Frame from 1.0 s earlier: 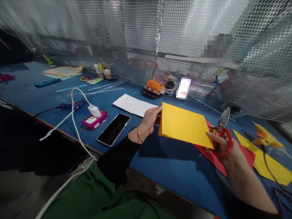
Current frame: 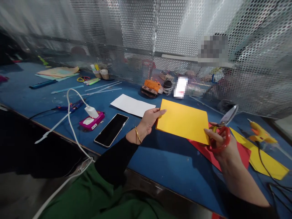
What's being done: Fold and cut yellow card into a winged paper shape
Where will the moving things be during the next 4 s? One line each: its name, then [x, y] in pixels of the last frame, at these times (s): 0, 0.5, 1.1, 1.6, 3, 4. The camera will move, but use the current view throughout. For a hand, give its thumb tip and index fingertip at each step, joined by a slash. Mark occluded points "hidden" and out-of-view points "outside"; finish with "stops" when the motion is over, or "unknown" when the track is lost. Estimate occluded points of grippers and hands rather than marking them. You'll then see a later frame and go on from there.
folded yellow card: [183, 121] [180, 136] [181, 137] [185, 130] [171, 153] [170, 141]
red and yellow handled scissors: [222, 130] [220, 129] [212, 129] [212, 136] [215, 142] [215, 142]
left hand: [167, 110]/[167, 112] [167, 118]/[171, 113] [166, 113]/[166, 110] [163, 112]/[162, 111] [145, 155]/[144, 157] [147, 148]/[143, 152]
right hand: [204, 129]/[209, 123] [204, 130]/[209, 123] [198, 134]/[201, 125] [205, 137]/[209, 134] [189, 166]/[181, 160] [180, 149]/[185, 157]

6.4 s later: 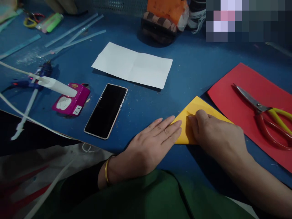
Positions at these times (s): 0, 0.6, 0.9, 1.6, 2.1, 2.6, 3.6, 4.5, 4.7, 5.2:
folded yellow card: [192, 123] [193, 124] [201, 125] [203, 123] [203, 124] [204, 125] [203, 130] [202, 137] [202, 138] [199, 127]
left hand: [161, 141]/[180, 132] [185, 176]/[185, 136] [184, 175]/[186, 135] [183, 173]/[185, 134] [182, 173]/[186, 135] [181, 171]/[185, 135] [163, 148]/[165, 136] [162, 151]/[158, 151] [164, 152]/[162, 154] [162, 139]/[155, 145]
right hand: [193, 117]/[199, 125] [197, 116]/[199, 121] [233, 132]/[228, 129] [217, 134]/[224, 134] [204, 151]/[194, 134] [210, 159]/[215, 138] [207, 152]/[203, 134] [221, 157]/[213, 151] [223, 155]/[213, 150] [210, 139]/[214, 131]

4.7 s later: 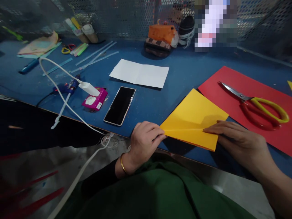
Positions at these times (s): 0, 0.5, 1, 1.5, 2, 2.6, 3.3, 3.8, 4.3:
folded yellow card: [195, 120] [192, 113] [193, 112] [196, 112] [195, 114] [196, 116] [194, 117] stops
left hand: [165, 133]/[163, 135] [163, 125]/[158, 130] [166, 124]/[185, 117] [178, 126]/[186, 124] [181, 146]/[181, 128] [176, 153]/[170, 129] [168, 152]/[162, 130] [166, 150]/[162, 130] [165, 146]/[163, 130]
right hand: [214, 134]/[207, 132] [202, 121]/[208, 119] [203, 122]/[204, 119] [205, 125]/[202, 117] [187, 145]/[182, 129] [200, 140]/[201, 125] [212, 141]/[209, 129] [217, 142]/[217, 127] [218, 134]/[215, 125]

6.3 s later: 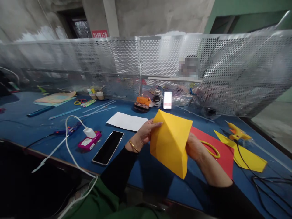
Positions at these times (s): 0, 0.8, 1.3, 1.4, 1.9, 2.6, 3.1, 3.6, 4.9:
folded yellow card: [171, 142] [175, 125] [171, 131] [171, 131] [172, 140] [169, 133] [170, 132] [172, 117] [157, 107]
red and yellow handled scissors: [206, 148] [206, 148] [206, 148] [206, 148] [206, 148] [206, 148] [206, 148] [206, 148] [183, 159]
left hand: [164, 123]/[165, 120] [153, 116]/[152, 113] [160, 119]/[160, 117] [161, 119]/[161, 117] [164, 123]/[164, 121] [165, 124]/[162, 118] [168, 129]/[167, 124] [173, 131]/[170, 127] [162, 123]/[157, 115]

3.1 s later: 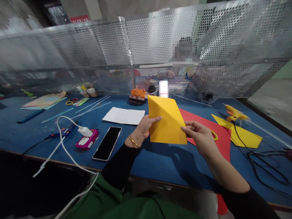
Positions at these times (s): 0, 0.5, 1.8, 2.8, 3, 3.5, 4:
folded yellow card: [166, 121] [168, 105] [151, 97] [157, 100] stops
red and yellow handled scissors: [205, 133] [205, 133] [179, 146] [178, 142] stops
left hand: [164, 118]/[163, 114] [170, 120]/[167, 117] [158, 113]/[152, 105] [163, 115]/[158, 108] [163, 115]/[158, 108] [163, 115]/[160, 110] [165, 116]/[161, 110]
right hand: [180, 127]/[182, 125] [180, 118]/[179, 119] [171, 148]/[173, 136] [170, 143]/[170, 134] [170, 143]/[171, 134] [171, 144]/[171, 136] [171, 146]/[171, 137]

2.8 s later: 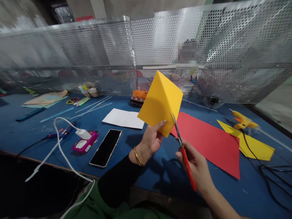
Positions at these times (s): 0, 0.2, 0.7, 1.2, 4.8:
folded yellow card: [162, 103] [162, 104] [162, 104] [162, 104] [175, 148]
left hand: [167, 121]/[161, 112] [167, 121]/[161, 112] [168, 121]/[164, 114] [169, 122]/[165, 114] [171, 132]/[171, 124]

